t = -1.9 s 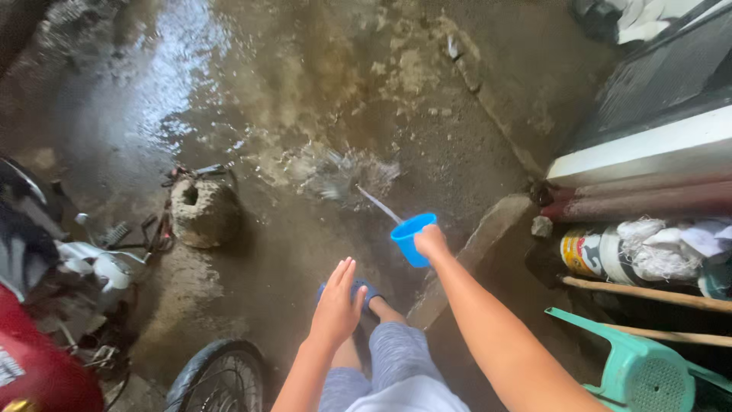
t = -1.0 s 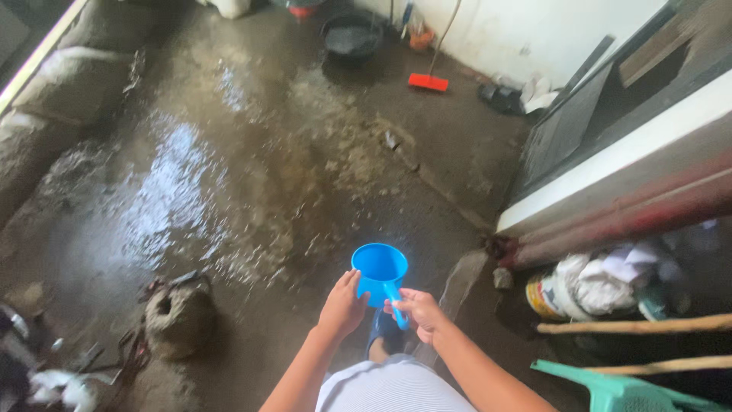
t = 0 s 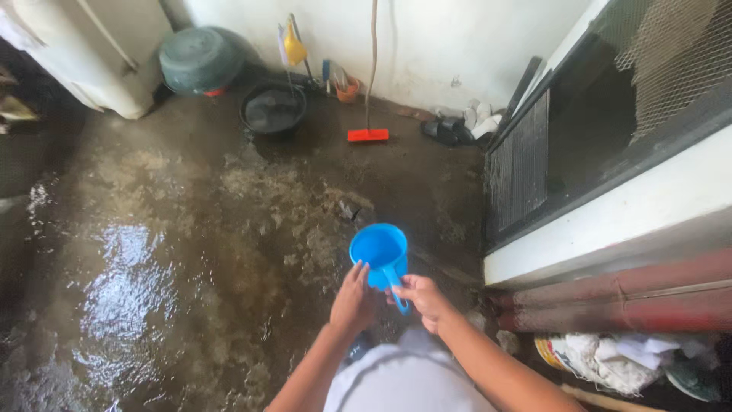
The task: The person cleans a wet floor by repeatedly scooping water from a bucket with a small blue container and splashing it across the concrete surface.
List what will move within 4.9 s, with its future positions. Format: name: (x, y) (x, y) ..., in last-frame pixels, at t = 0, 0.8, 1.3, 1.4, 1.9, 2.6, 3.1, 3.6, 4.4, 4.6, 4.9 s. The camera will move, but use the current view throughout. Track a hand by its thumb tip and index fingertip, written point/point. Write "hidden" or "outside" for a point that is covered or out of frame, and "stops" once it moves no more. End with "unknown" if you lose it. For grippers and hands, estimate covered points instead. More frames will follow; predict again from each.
blue plastic water dipper: (380, 254) (315, 101) (311, 58) (308, 48) (292, 48) (276, 80) (277, 100) (258, 62) (245, 47) (278, 83) (337, 139)
left hand: (373, 290)/(364, 266) (324, 128)/(315, 113) (312, 75)/(305, 67) (306, 60)/(301, 55) (272, 30)/(263, 27) (254, 48)/(246, 49) (259, 85)/(252, 88) (251, 64)/(243, 67) (267, 43)/(262, 61) (297, 83)/(304, 89) (356, 140)/(363, 144)
right hand: (394, 287)/(389, 282) (338, 130)/(334, 130) (330, 85)/(328, 84) (327, 76)/(326, 75) (313, 57)/(310, 57) (290, 78)/(290, 76) (286, 100)/(288, 101) (278, 55)/(276, 60) (261, 30)/(267, 32) (285, 59)/(291, 59) (338, 110)/(339, 110)

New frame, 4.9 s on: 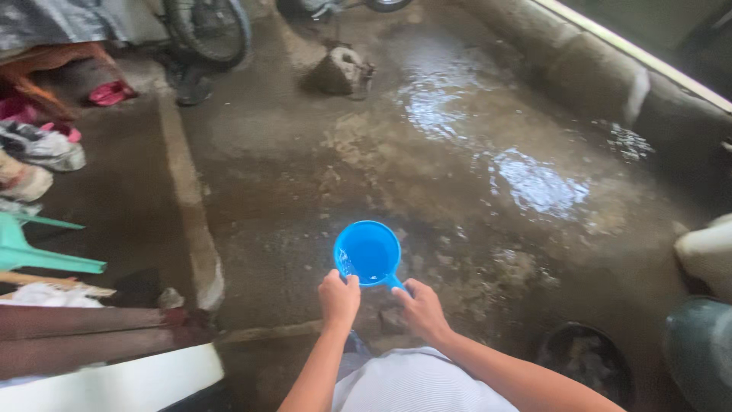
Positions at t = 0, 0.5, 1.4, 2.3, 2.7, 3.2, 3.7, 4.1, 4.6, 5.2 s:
blue plastic water dipper: (368, 254) (262, 220) (316, 185) (244, 109) (279, 123) (395, 81) (353, 120) (312, 155) (422, 107) (356, 155)
left hand: (351, 274)/(345, 281) (246, 240)/(244, 248) (237, 141)/(242, 136) (206, 77)/(223, 71) (241, 71)/(255, 66) (305, 6)/(315, 9) outside outside outside (353, 73)/(360, 83)
right hand: (396, 288)/(399, 295) (291, 249)/(292, 244) (312, 193)/(316, 198) (240, 147)/(248, 153) (288, 126)/(288, 130) (377, 89)/(381, 97) (332, 127)/(338, 132) (333, 152)/(334, 161) (422, 108)/(423, 117) (332, 152)/(338, 170)

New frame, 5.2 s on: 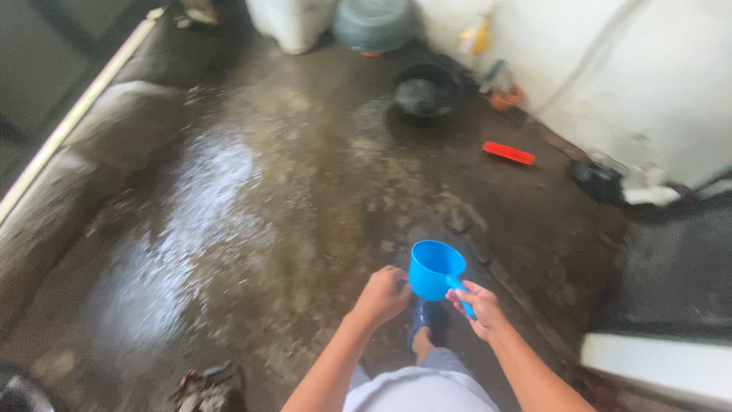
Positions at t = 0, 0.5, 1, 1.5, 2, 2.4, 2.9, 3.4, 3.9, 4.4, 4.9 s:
blue plastic water dipper: (437, 270) (490, 234) (505, 162) (497, 82) (457, 75) (441, 90) (433, 85) (456, 27) (500, 139) (536, 271) (487, 187)
left hand: (408, 287)/(409, 277) (486, 239)/(483, 233) (490, 174)/(490, 173) (483, 81)/(478, 67) (459, 54)/(450, 43) (442, 70)/(433, 65) (443, 80)/(435, 70) (453, 54)/(443, 31) (474, 158)/(469, 135) (511, 241)/(506, 213) (483, 259)/(476, 228)
right hand: (460, 291)/(462, 281) (501, 265)/(498, 262) (517, 181)/(515, 186) (509, 100)/(505, 104) (463, 84)/(465, 84) (446, 105)/(445, 103) (451, 90)/(448, 93) (480, 47)/(478, 54) (526, 165)/(522, 176) (547, 270)/(550, 280) (501, 205)/(497, 208)

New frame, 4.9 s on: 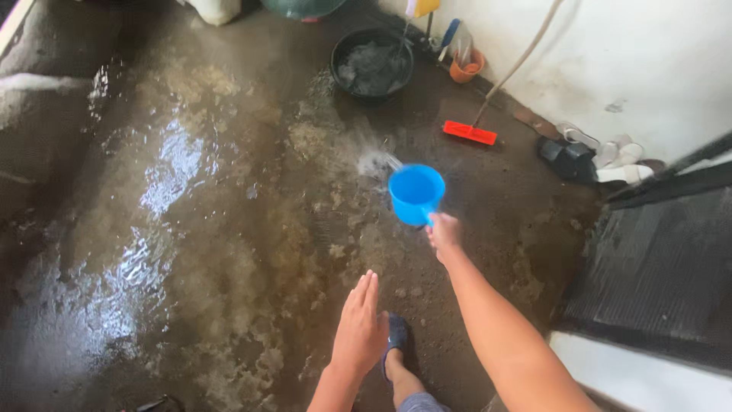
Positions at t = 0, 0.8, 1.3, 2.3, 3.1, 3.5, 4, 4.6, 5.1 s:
blue plastic water dipper: (416, 195) outside (368, 368) outside (262, 322) (348, 279) (379, 155) (388, 54) (393, 37)
left hand: (382, 314)/(372, 274) outside/(338, 402) outside outside outside (314, 310)/(303, 272) (366, 192)/(359, 158) (360, 53)/(355, 20) (368, 6)/outside
right hand: (432, 217)/(427, 220) outside (365, 352)/(366, 356) outside (291, 336)/(291, 338) (387, 308)/(382, 307) (404, 177)/(403, 185) (397, 84)/(394, 85) (399, 50)/(402, 50)

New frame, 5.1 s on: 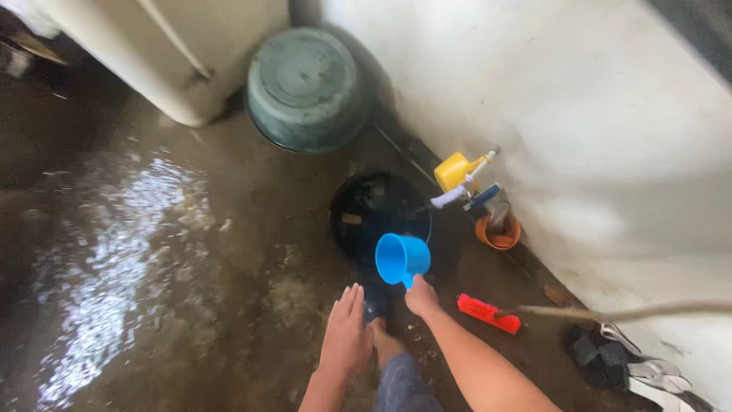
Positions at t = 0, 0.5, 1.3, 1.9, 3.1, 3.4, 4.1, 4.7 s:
blue plastic water dipper: (403, 259) (405, 214) (306, 278) outside (385, 388) (410, 363) (350, 320) (358, 312)
left hand: (368, 333)/(359, 292) (361, 239)/(353, 217) (292, 351)/(264, 328) outside outside outside/(295, 405) outside/(281, 404) outside/(265, 391)
right hand: (410, 289)/(414, 282) (405, 238)/(407, 234) (348, 286)/(344, 285) outside (413, 405)/(417, 406) (407, 348)/(411, 355) (382, 342)/(377, 340) (351, 293)/(349, 295)

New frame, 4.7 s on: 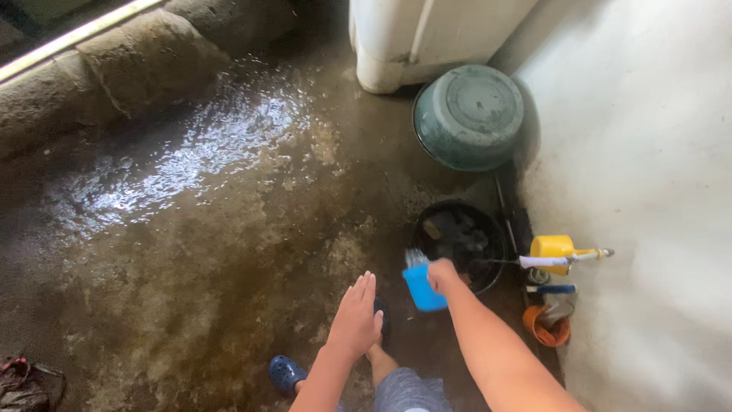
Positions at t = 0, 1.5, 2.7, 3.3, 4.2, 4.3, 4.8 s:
blue plastic water dipper: (424, 286) (435, 251) (186, 302) (23, 343) outside outside outside
left hand: (379, 315)/(370, 275) (414, 269)/(416, 246) (162, 358)/(136, 326) (27, 390)/(0, 366) outside outside outside
right hand: (427, 270)/(427, 270) (438, 265)/(434, 265) (221, 338)/(223, 323) (58, 370)/(74, 354) outside outside outside

